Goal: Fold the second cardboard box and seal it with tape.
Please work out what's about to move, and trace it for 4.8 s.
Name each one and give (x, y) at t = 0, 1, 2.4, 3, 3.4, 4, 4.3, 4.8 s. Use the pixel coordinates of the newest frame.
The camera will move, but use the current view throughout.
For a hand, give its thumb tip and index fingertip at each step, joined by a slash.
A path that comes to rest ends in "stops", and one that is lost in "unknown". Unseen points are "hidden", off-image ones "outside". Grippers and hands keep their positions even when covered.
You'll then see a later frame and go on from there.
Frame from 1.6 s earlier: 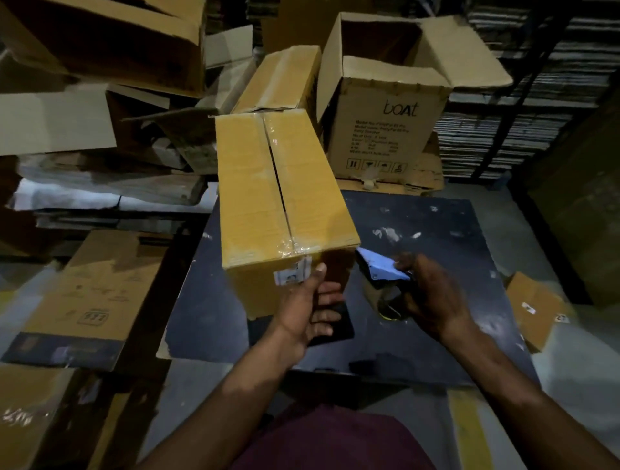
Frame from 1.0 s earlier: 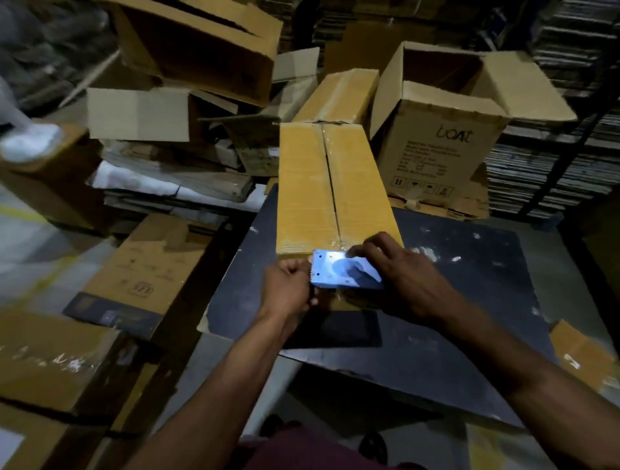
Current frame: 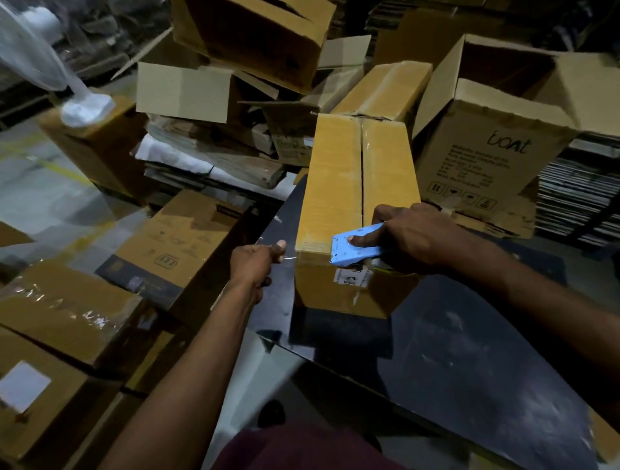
yellow cardboard box: (358, 205) (358, 205) (365, 206) (369, 208) (372, 208) (385, 205) (398, 205) (412, 210)
blue tape dispenser with tape roll: (366, 250) (359, 252) (426, 261) (481, 268) (487, 270) (492, 283) (486, 281) (484, 335)
left hand: (283, 243)/(281, 257) (291, 248)/(289, 263) (365, 292)/(366, 251) (377, 286)/(368, 251) (432, 301)/(427, 255) (441, 301)/(434, 258) (444, 303)/(437, 259) (451, 297)/(435, 256)
right hand: (373, 250)/(345, 227) (366, 246)/(339, 233) (410, 249)/(428, 256) (493, 279)/(459, 257) (509, 283)/(468, 257) (501, 288)/(474, 270) (515, 277)/(471, 260) (492, 332)/(465, 325)

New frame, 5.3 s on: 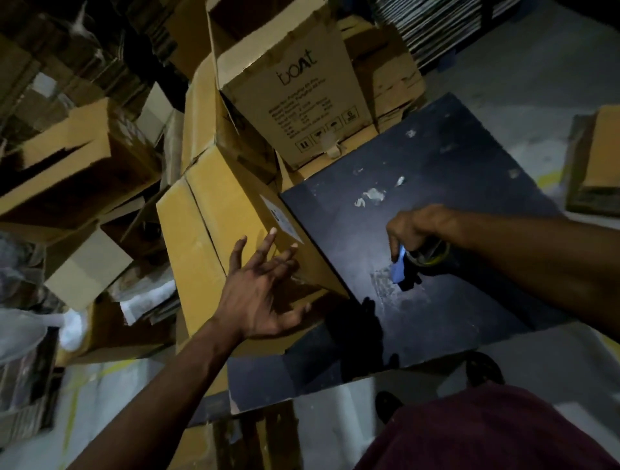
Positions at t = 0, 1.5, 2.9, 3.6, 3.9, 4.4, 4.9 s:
yellow cardboard box: (237, 247) (226, 266) (184, 298) (188, 298) (192, 298) (194, 296) (182, 303)
blue tape dispenser with tape roll: (415, 260) (412, 240) stops
left hand: (306, 305)/(294, 263) (280, 250)/(285, 225) (129, 390)/(168, 364) (158, 411)/(190, 350) (192, 392)/(239, 365) (177, 376)/(230, 359) (195, 315)/(200, 297)
right hand: (417, 249)/(395, 260) (311, 269)/(311, 258) (179, 327)/(177, 310) (175, 338)/(179, 305) (178, 337)/(179, 306) (178, 334)/(180, 305) (344, 277)/(320, 262)

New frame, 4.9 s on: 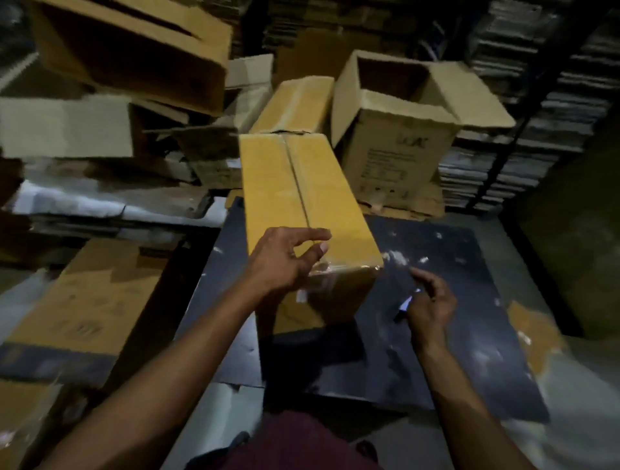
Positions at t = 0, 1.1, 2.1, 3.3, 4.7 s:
left hand: (325, 242)/(329, 232) (327, 248)/(355, 244) (325, 248)/(353, 247) (238, 278)/(260, 243) (264, 300)/(267, 240)
right hand: (415, 294)/(410, 271) (374, 294)/(379, 281) (378, 264)/(377, 260) (356, 278)/(365, 246) (276, 305)/(277, 255)

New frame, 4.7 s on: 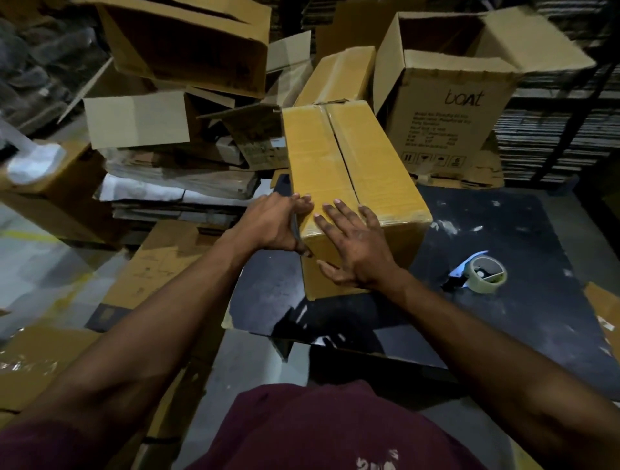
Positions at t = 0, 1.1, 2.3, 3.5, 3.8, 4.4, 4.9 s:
yellow cardboard box: (354, 189) (352, 186) (331, 190) (305, 206) (317, 208) (349, 183) (345, 182)
blue tape dispenser with tape roll: (479, 273) (479, 273) (479, 273) (479, 273) (479, 273) (473, 276) (464, 295)
left hand: (311, 253)/(312, 199) (313, 252)/(311, 204) (309, 199)/(294, 189) (277, 198)/(248, 186) (313, 221)/(272, 206) (377, 180)/(353, 167) (396, 192)/(370, 176)
right hand: (322, 259)/(322, 212) (311, 245)/(324, 213) (389, 238)/(390, 235) (358, 182)/(349, 166) (401, 208)/(403, 196) (473, 253)/(455, 235) (471, 279)/(472, 277)

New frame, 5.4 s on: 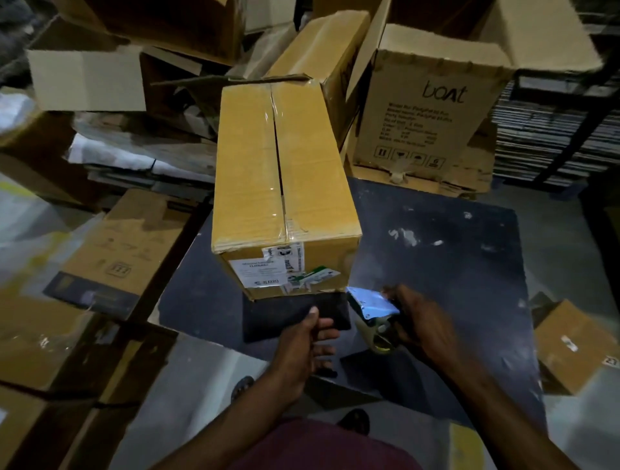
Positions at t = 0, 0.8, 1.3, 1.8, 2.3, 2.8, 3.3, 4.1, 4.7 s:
blue tape dispenser with tape roll: (376, 316) (310, 227) (297, 225) (288, 231) (287, 227) (287, 229) (301, 228) (381, 227) (442, 234)
left hand: (317, 310)/(335, 328) (191, 245)/(197, 251) (200, 238)/(195, 254) (210, 244)/(203, 260) (205, 247)/(204, 264) (213, 246)/(209, 270) (266, 275)/(265, 232) (333, 277)/(332, 220) (340, 273)/(335, 221)
right hand: (390, 326)/(385, 296) (331, 245)/(293, 205) (316, 233)/(281, 210) (304, 231)/(266, 214) (302, 232)/(264, 217) (300, 232)/(266, 217) (312, 227)/(297, 217) (395, 221)/(362, 209) (438, 228)/(434, 229)

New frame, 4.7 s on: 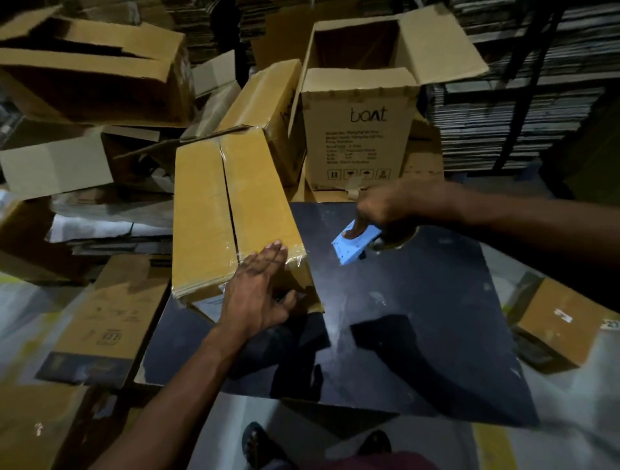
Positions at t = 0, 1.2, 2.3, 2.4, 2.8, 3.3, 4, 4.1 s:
yellow cardboard box: (237, 223) (263, 216) (215, 221) (215, 221) (213, 225) (218, 223) (198, 226) (202, 226)
blue tape dispenser with tape roll: (368, 239) (367, 311) (369, 305) stops
left hand: (293, 294)/(281, 248) (335, 269)/(323, 260) (288, 237)/(309, 224) (290, 236)/(311, 224) (284, 237)/(305, 225) (283, 237)/(304, 224) (160, 294)/(190, 260) (166, 299)/(191, 259)
right hand: (366, 235)/(365, 237) (369, 300)/(358, 298) (275, 313)/(301, 281) (288, 298)/(325, 273) (291, 288)/(297, 274) (291, 289)/(314, 268) (211, 282)/(259, 234) (215, 287)/(253, 244)

